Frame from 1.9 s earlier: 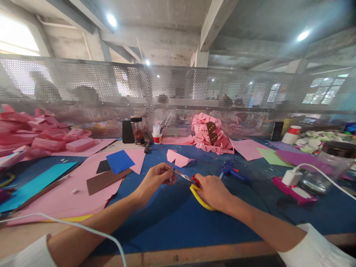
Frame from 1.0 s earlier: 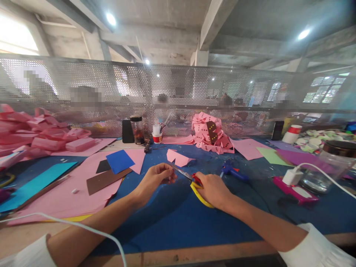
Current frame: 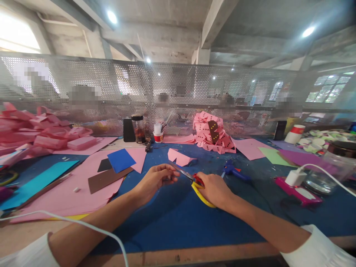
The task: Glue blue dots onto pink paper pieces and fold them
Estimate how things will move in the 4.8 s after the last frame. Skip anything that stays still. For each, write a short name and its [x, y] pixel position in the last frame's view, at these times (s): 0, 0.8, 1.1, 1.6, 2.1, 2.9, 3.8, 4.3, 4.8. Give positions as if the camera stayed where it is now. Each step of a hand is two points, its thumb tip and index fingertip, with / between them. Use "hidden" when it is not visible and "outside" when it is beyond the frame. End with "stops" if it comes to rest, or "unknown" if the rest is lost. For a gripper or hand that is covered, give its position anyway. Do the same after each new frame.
left hand: [174, 170]/[175, 172] [177, 179]/[177, 171] [178, 177]/[178, 171] [179, 178]/[178, 174] [178, 177]/[178, 174] [181, 176]/[180, 176] [177, 171]/[176, 173] [175, 170]/[175, 172] [175, 169]/[175, 171]

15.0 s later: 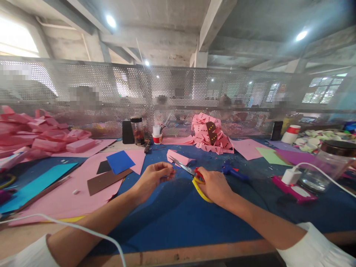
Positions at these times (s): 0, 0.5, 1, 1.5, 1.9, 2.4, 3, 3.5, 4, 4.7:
scissors with red and yellow handles: [194, 175] [194, 175] [194, 174] [198, 166] [205, 155] [193, 148] [193, 151] [197, 150] stops
left hand: [174, 169]/[173, 171] [173, 168]/[174, 171] [173, 170]/[174, 170] [177, 174]/[176, 178] [177, 176]/[176, 180] [178, 179]/[178, 182] [178, 179]/[177, 182] [178, 179]/[177, 182] [178, 179]/[178, 183] [166, 164]/[168, 162]
right hand: [195, 180]/[198, 176] [195, 179]/[197, 174] [197, 179]/[198, 175] [198, 173]/[203, 171] [204, 160]/[210, 159] [195, 152]/[199, 149] [196, 153]/[197, 150] [183, 159]/[182, 151] [183, 161]/[181, 158] [188, 153]/[183, 152]

